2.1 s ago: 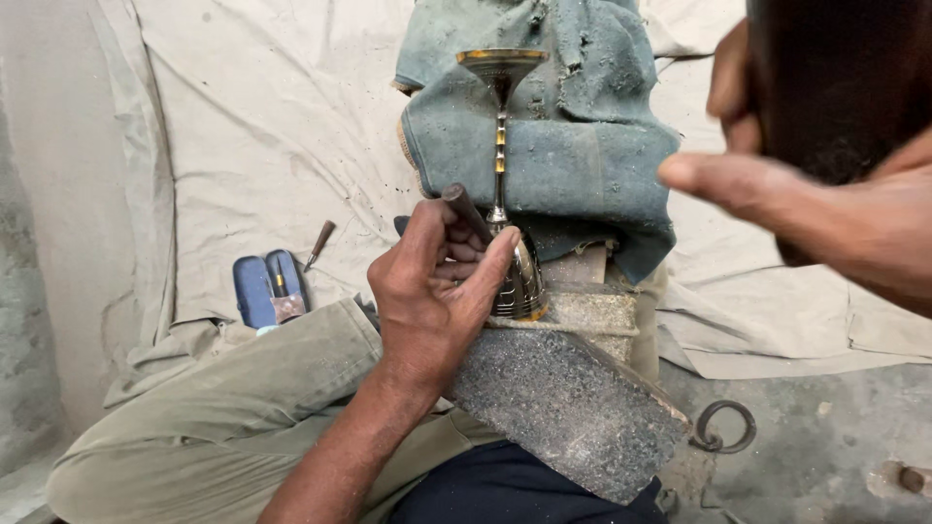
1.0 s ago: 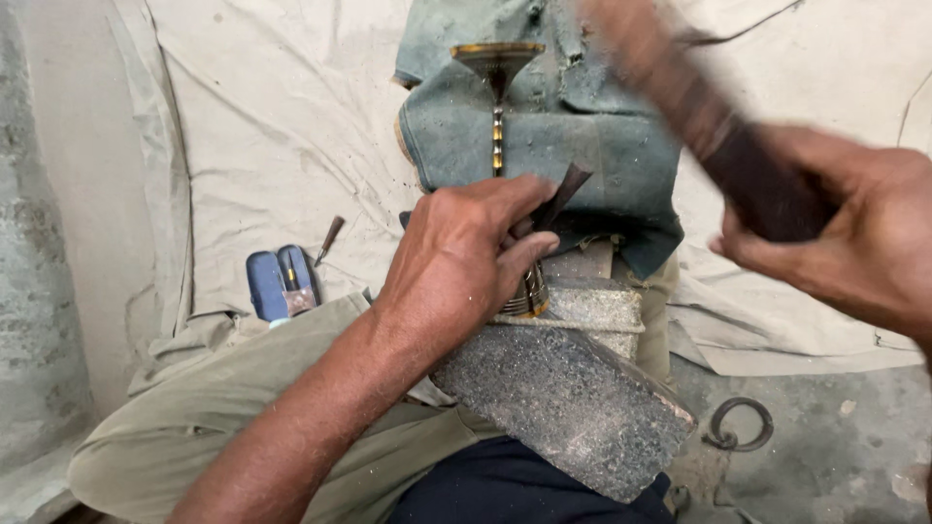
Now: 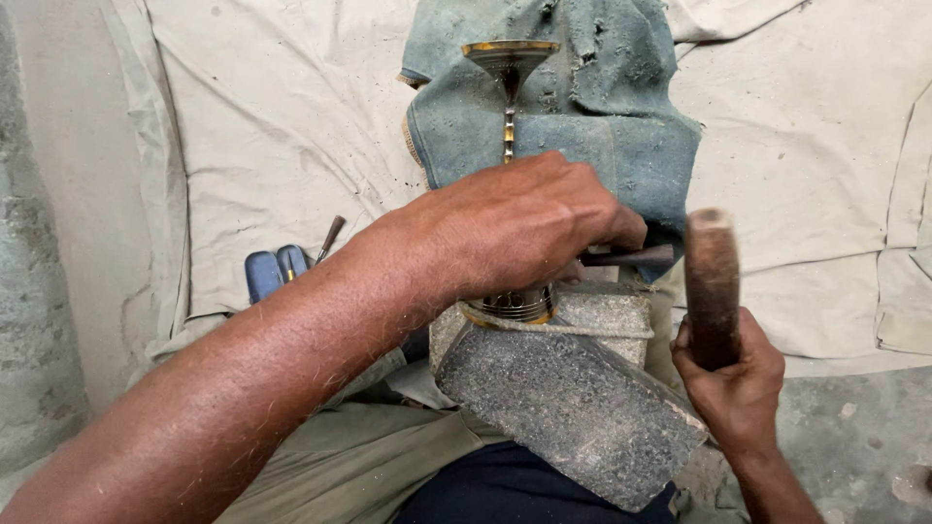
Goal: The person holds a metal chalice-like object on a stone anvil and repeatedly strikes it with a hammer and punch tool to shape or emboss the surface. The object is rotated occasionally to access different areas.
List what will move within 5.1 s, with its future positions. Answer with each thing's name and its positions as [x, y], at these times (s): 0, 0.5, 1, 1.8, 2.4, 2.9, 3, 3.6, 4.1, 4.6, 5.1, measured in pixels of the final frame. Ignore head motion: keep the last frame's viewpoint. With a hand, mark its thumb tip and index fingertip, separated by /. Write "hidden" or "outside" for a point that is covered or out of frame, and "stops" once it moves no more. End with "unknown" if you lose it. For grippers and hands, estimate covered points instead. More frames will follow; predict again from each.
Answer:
dark wooden mallet stick: [712, 288] [707, 303] [718, 216] [877, 112] [794, 70] [611, 111] [564, 46] [783, 35] [848, 89] [843, 107] [901, 121]
dark metal punch chisel: [619, 258] [620, 270] [588, 225] [546, 187] [556, 188] [489, 197] [479, 201] [496, 192] [519, 176] [530, 179] [540, 188]
left hand: [585, 265]/[629, 240] [584, 250]/[601, 260] [565, 261]/[596, 212] [549, 236]/[547, 179] [550, 237]/[556, 181] [517, 226]/[484, 203] [509, 227]/[483, 206] [525, 217]/[489, 200] [537, 220]/[515, 162] [534, 234]/[527, 167] [542, 236]/[526, 188]
right hand: [673, 343]/[687, 326] [677, 334]/[696, 317] [728, 288]/[744, 255] [764, 198]/[800, 133] [763, 207]/[757, 159] [764, 127]/[712, 89] [714, 114]/[676, 58] [755, 103]/[744, 17] [756, 194]/[789, 125] [749, 203]/[787, 130] [765, 196]/[815, 130]

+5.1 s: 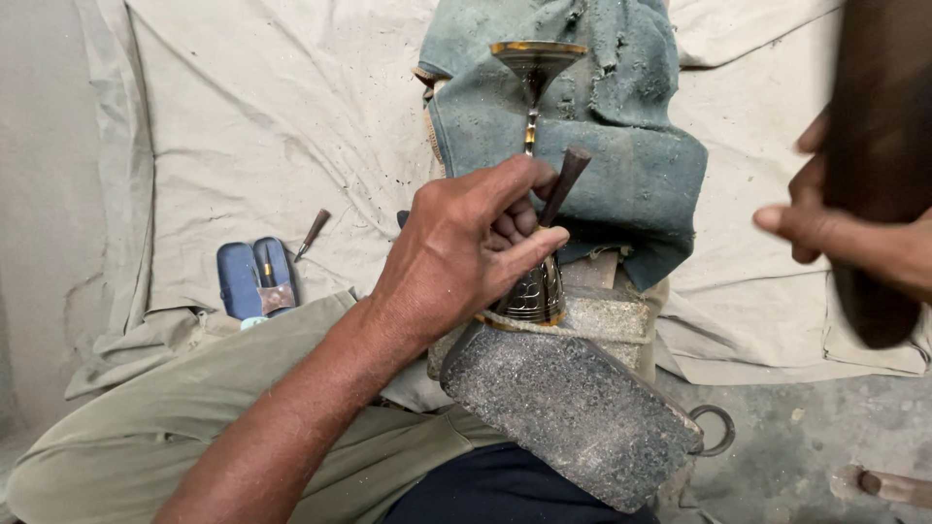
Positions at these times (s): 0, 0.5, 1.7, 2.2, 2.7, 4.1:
dark wooden mallet stick: [883, 153] [848, 175] [621, 185] [766, 313] [754, 368] [783, 95]
dark metal punch chisel: [561, 192] [597, 209] [485, 220] [635, 289] [630, 313] [518, 219]
black and gold engraved goblet: [530, 151] [530, 151] [536, 182] [547, 175] stops
left hand: [558, 240]/[547, 191] [578, 253]/[586, 209] [499, 264]/[489, 222] [599, 297]/[636, 272] [610, 287]/[642, 296] [542, 264]/[515, 215]
right hand: [758, 213]/[805, 156] [737, 297]/[750, 269] [600, 296]/[634, 257] [684, 347]/[714, 343] [710, 347]/[742, 342] [814, 179]/[827, 126]

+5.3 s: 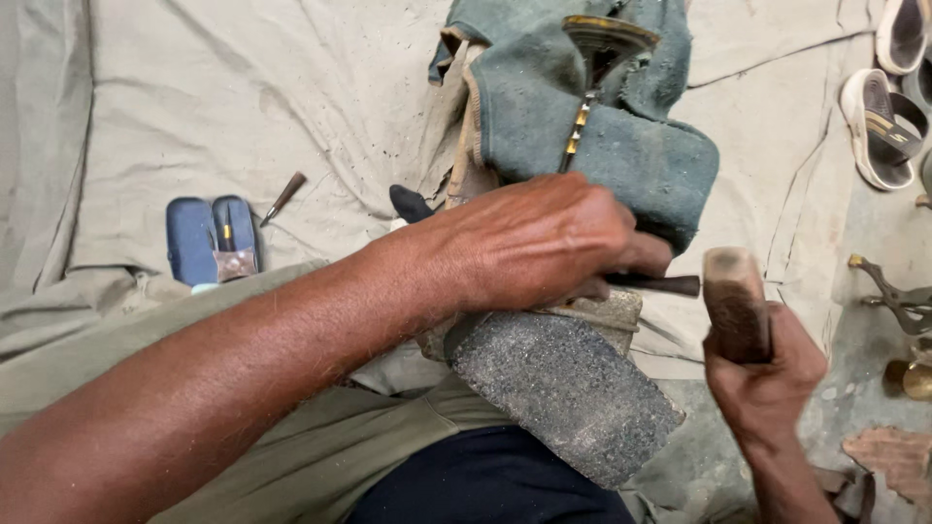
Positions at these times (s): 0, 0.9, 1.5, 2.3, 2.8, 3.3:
dark wooden mallet stick: [737, 303] [704, 355] [875, 223] [656, 95] [676, 132] [915, 30]
dark metal punch chisel: [648, 282] [631, 336] [538, 189] [521, 199] [542, 197] [507, 214]
left hand: [612, 276]/[639, 266] [622, 314]/[594, 318] [555, 236]/[534, 198] [555, 230]/[528, 201] [564, 235]/[543, 202] [538, 247]/[518, 224]
right hand: [706, 324]/[730, 311] [714, 328]/[730, 333] [739, 281]/[773, 242] [811, 126]/[766, 95] [785, 150]/[761, 112] [810, 143]/[797, 119]

